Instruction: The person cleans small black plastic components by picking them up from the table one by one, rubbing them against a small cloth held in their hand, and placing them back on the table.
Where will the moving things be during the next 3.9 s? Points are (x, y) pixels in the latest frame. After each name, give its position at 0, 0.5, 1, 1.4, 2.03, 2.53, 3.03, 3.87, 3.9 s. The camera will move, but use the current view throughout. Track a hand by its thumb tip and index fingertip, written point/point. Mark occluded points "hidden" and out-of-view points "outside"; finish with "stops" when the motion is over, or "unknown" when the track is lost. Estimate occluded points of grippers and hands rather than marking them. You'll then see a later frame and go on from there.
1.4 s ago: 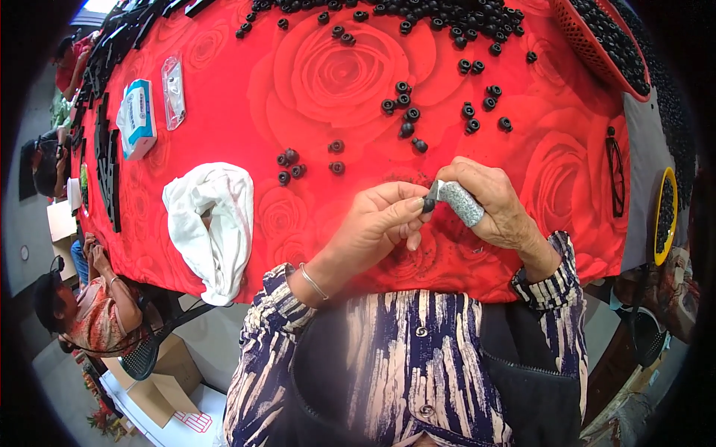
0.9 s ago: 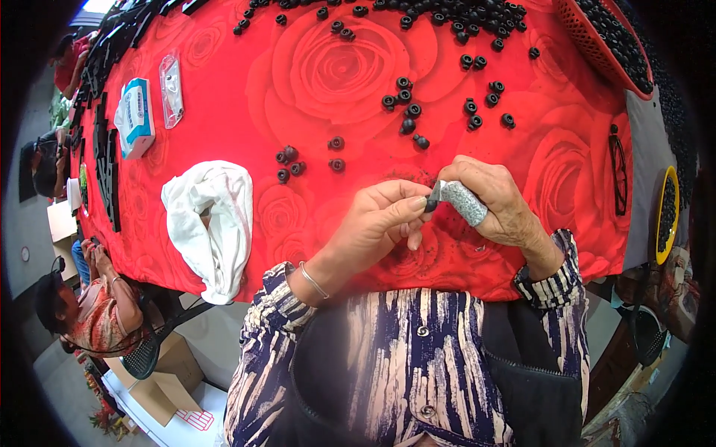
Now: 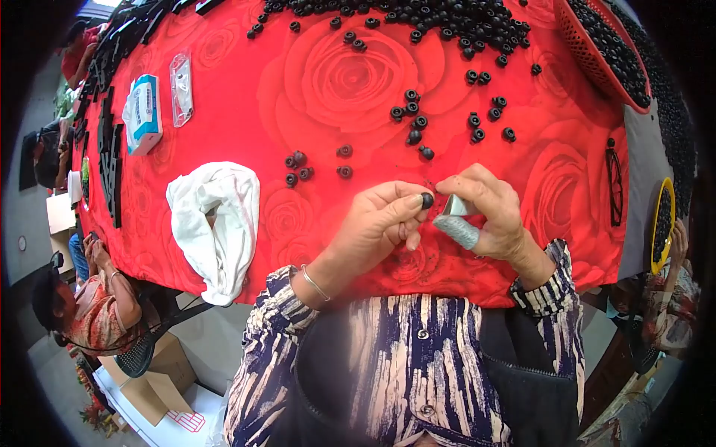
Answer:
small metal blade: (454, 206) (458, 233) (437, 157) (435, 198) (446, 198) (460, 220) (452, 187) (434, 188) (435, 188)
small black plastic component: (426, 200) (435, 205) (345, 146) (323, 129) stops
small black plastic component: (426, 153) (426, 153) (423, 148) (414, 182) (419, 186) (423, 205) stops
left hand: (412, 197)/(426, 196) (421, 200)/(431, 201) (347, 148)/(341, 145) (400, 173)/(404, 171) (407, 178)/(421, 168) (413, 201)/(428, 202) (407, 196)/(427, 191) stops
right hand: (441, 222)/(443, 191) (443, 221)/(447, 202) (427, 160)/(437, 137) (412, 189)/(414, 168) (420, 197)/(421, 172) (425, 218)/(420, 196) (441, 207)/(437, 179) (441, 199)/(440, 183) (441, 200)/(440, 184)

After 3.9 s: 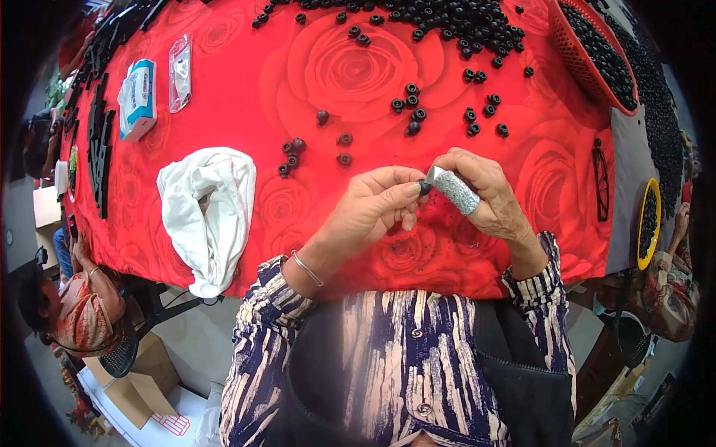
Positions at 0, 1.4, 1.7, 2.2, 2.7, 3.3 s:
small metal blade: (431, 177) (426, 189) (451, 184) (444, 215) (447, 205) (445, 171)
small black plastic component: (423, 188) (420, 190) (412, 175) (428, 193) (384, 156) hidden
left hand: (407, 186)/(423, 178) (402, 179)/(415, 179) (398, 172)/(415, 177) (413, 189)/(425, 192) (384, 163)/(380, 158) (381, 154)/(375, 142)
right hand: (438, 188)/(436, 173) (434, 208)/(429, 189) (436, 205)/(436, 178) (430, 212)/(428, 180) (431, 197)/(439, 182) (441, 173)/(441, 150)

